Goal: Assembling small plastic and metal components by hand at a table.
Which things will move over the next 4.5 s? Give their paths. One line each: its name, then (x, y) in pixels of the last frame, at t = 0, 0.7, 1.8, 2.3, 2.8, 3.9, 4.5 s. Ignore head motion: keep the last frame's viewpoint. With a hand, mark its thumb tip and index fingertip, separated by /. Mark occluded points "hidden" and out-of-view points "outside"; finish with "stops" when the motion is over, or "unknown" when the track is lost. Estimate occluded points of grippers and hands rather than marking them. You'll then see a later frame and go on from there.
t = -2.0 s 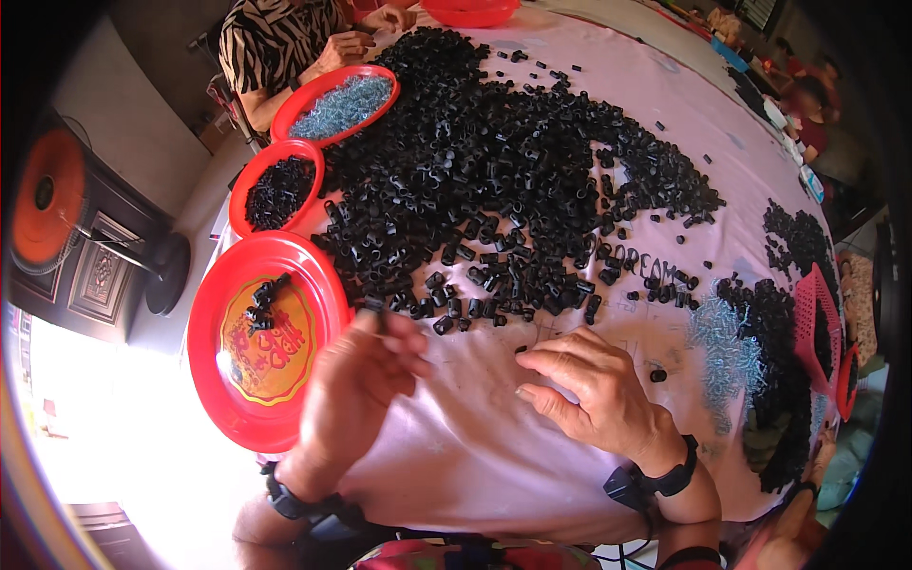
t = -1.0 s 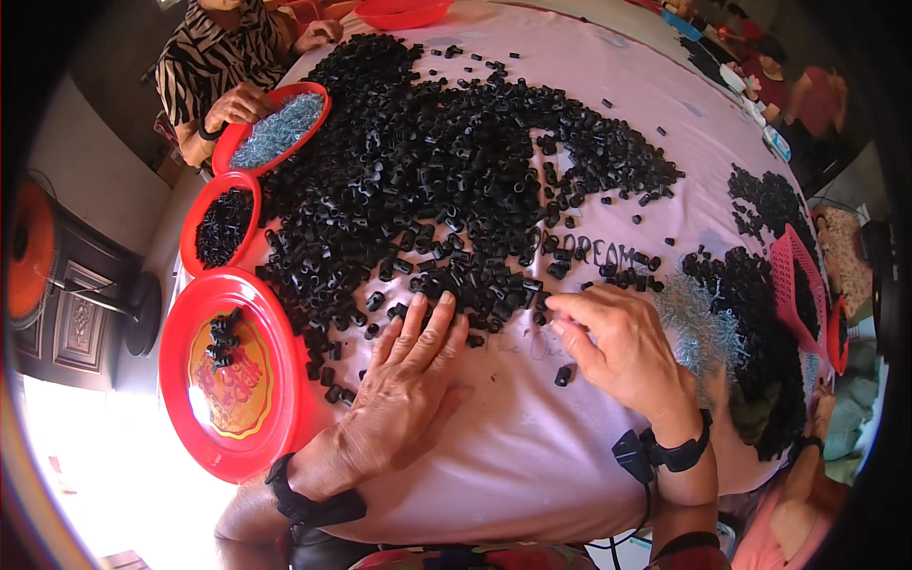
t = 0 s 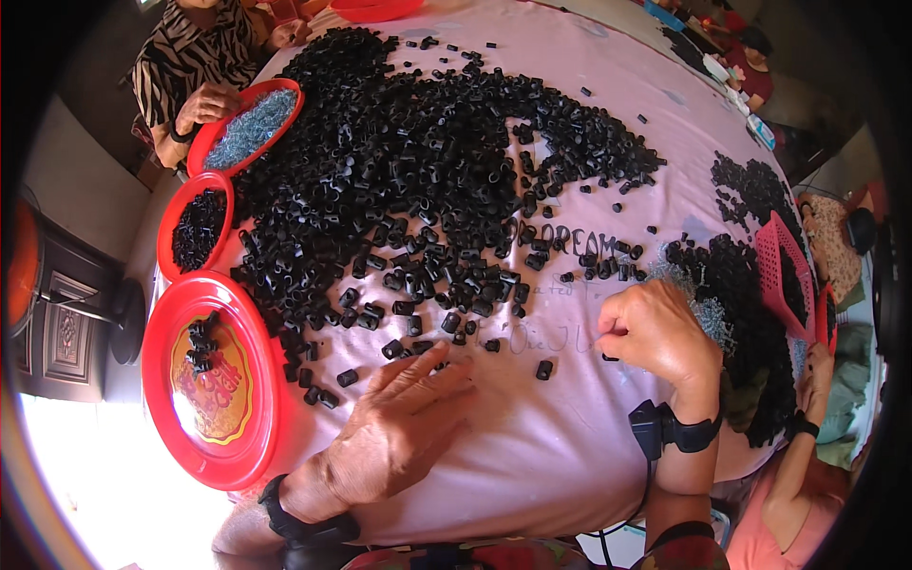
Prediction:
black plastic barrel housing: hidden hidden (458, 354) (467, 367) (459, 370) (436, 343) (464, 377)
small metal spring: hidden (568, 329) (500, 350) (489, 362) (472, 373) hidden hidden
left hand: (449, 431)/(470, 395) (405, 361)/(409, 320) (452, 378)/(465, 332) (464, 382)/(479, 345) (450, 373)/(468, 347) (415, 348)/(428, 335) (449, 381)/(468, 364)
right hand: (611, 341)/(613, 337) (576, 333)/(574, 327) (516, 355)/(508, 341) (506, 366)/(496, 347) (492, 379)/(483, 365) (494, 375)/(488, 365) (489, 374)/(470, 347)

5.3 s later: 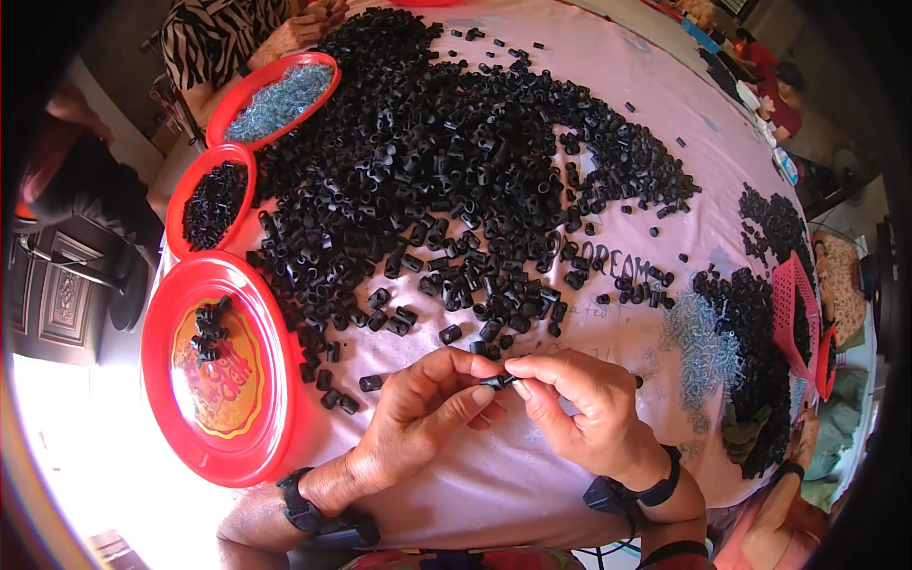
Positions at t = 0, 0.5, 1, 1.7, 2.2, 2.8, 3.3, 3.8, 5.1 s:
black plastic barrel housing: (492, 382) (491, 388) (494, 401) (505, 386) (509, 393) (513, 400) (510, 402) (509, 400) (493, 395)
small black plastic plunger: (509, 379) (506, 387) (505, 400) hidden hidden hidden hidden hidden (511, 393)
left hand: (484, 393)/(495, 370) (490, 398)/(493, 373) (493, 416)/(493, 392) (505, 393)/(510, 384) (501, 401)/(523, 391) (499, 403)/(526, 402) (498, 400)/(521, 418) (499, 398)/(524, 411) (497, 418)/(507, 381)
right hand: (520, 388)/(514, 363) (516, 395)/(513, 373) (514, 405)/(515, 391) (516, 407)/(505, 359) (502, 419)/(495, 364) (507, 411)/(506, 363) (504, 409)/(506, 364) (504, 411)/(507, 364) (523, 399)/(508, 374)

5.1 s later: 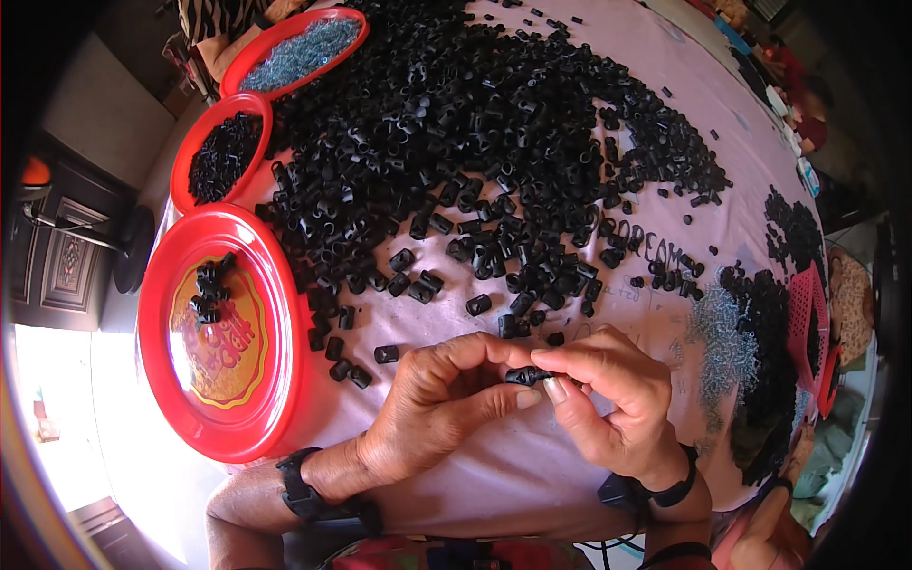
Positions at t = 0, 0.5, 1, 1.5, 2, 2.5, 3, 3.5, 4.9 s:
left hand: (521, 401)/(535, 362) (518, 404)/(535, 362) (513, 392)/(531, 361) (519, 399)/(525, 371) (517, 407)/(519, 384) (517, 402)/(517, 378) (518, 389)/(528, 363) (520, 390)/(529, 367) (512, 398)/(517, 372)
right hand: (552, 382)/(542, 354) (548, 386)/(548, 365) (550, 384)/(548, 364) (549, 388)/(550, 375) (545, 396)/(548, 382) (544, 385)/(542, 369) (549, 379)/(545, 353) (555, 387)/(540, 356) (547, 390)/(542, 361)

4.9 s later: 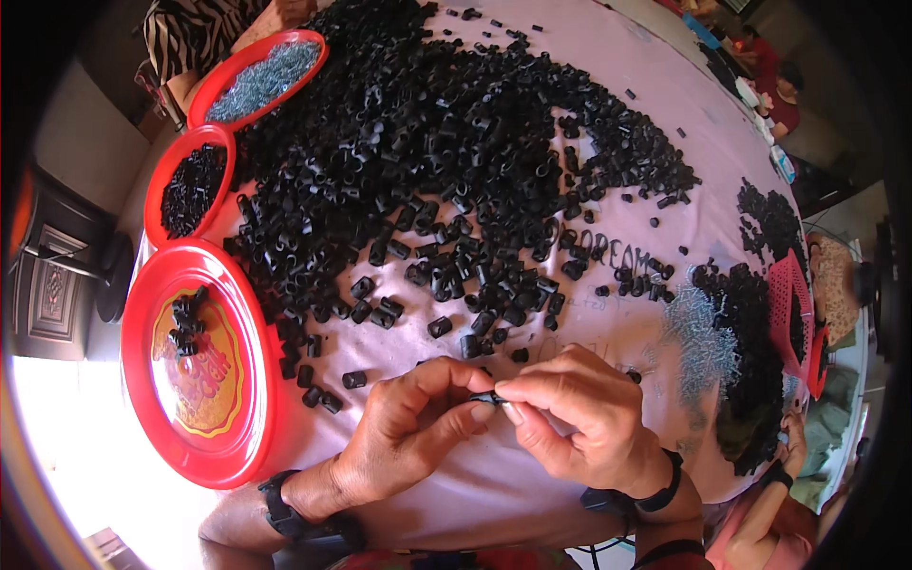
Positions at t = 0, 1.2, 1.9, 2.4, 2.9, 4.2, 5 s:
black plastic barrel housing: (484, 398) (485, 397) (490, 407) (486, 408) (478, 419) (484, 386) (494, 396)
left hand: (482, 414)/(486, 388) (483, 410)/(491, 385) (488, 422)/(488, 398) (478, 425)/(481, 400) (473, 431)/(475, 416) (474, 394)/(482, 373) (481, 393)/(509, 390)
right hand: (515, 405)/(505, 378) (515, 400)/(506, 377) (513, 412)/(512, 401) (507, 416)/(507, 397) (500, 425)/(499, 417) (490, 418)/(492, 370) (482, 419)/(488, 361)

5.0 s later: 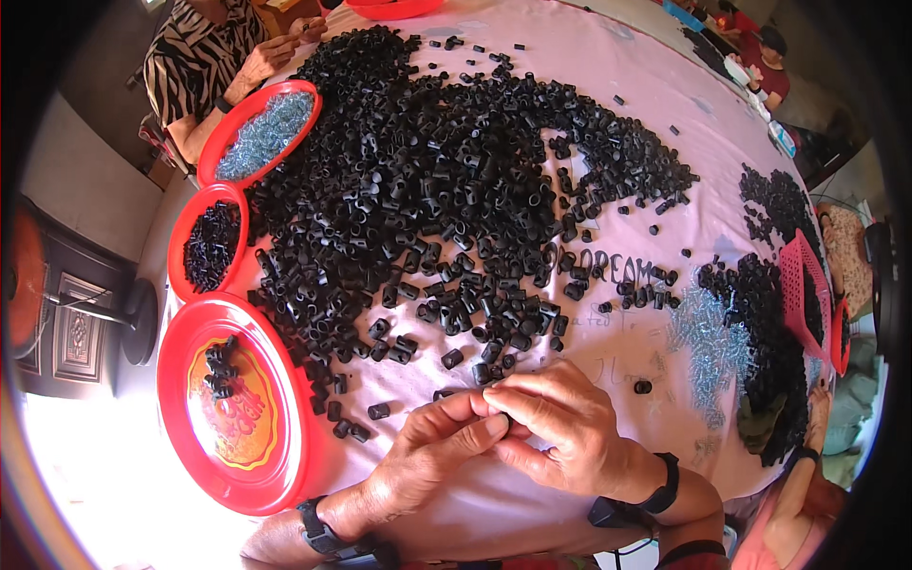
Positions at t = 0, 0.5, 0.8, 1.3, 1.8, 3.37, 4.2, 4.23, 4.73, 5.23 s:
black plastic barrel housing: (504, 419) (509, 427) (514, 418) (306, 384) (214, 376) hidden hidden hidden hidden hidden
left hand: (492, 417)/(518, 412) (496, 422)/(521, 433) (471, 398)/(506, 408) (280, 384)/(320, 389) (212, 384)/(239, 384) (212, 385)/(258, 384) (436, 403)/(446, 357) (433, 398)/(443, 352) (429, 406)/(437, 373) (452, 409)/(460, 361)
right hand: (497, 439)/(495, 389) (503, 437)/(497, 395) (505, 429)/(504, 388) (507, 415)/(503, 383) (529, 379)/(517, 360) (563, 368)/(564, 355) (609, 339)/(611, 334) (623, 334)/(625, 331) (651, 334)/(656, 328) (632, 333)/(635, 320)

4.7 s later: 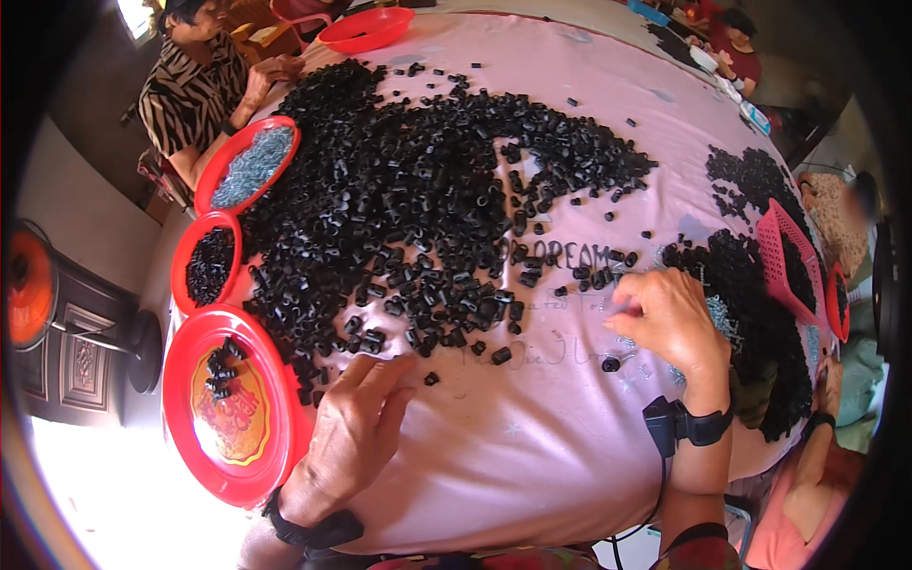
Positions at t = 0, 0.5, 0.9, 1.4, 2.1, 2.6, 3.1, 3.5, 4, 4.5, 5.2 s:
black plastic barrel housing: hidden hidden hidden hidden (438, 369) (446, 388) (477, 404) (478, 400) (481, 409) (417, 362) (448, 371)
small metal spring: hidden hidden hidden (565, 301) (510, 363) (489, 383) (482, 399) (483, 399) hidden hidden hidden
left hand: (404, 393)/(409, 362) (426, 395)/(429, 349) (422, 393)/(434, 366) (428, 397)/(438, 370) (435, 383)/(440, 357) (449, 398)/(454, 372) (461, 403)/(482, 387) (465, 404)/(486, 387) (465, 412)/(492, 394) (406, 371)/(434, 351) (441, 376)/(457, 358)
right hand: (618, 317)/(624, 311) (598, 317)/(600, 305) (577, 303)/(585, 292) (580, 308)/(576, 299) (528, 366)/(519, 354) (508, 389)/(491, 372) (497, 405)/(479, 383) (500, 403)/(474, 379) (502, 407)/(465, 381) (499, 393)/(470, 375) (479, 376)/(466, 351)

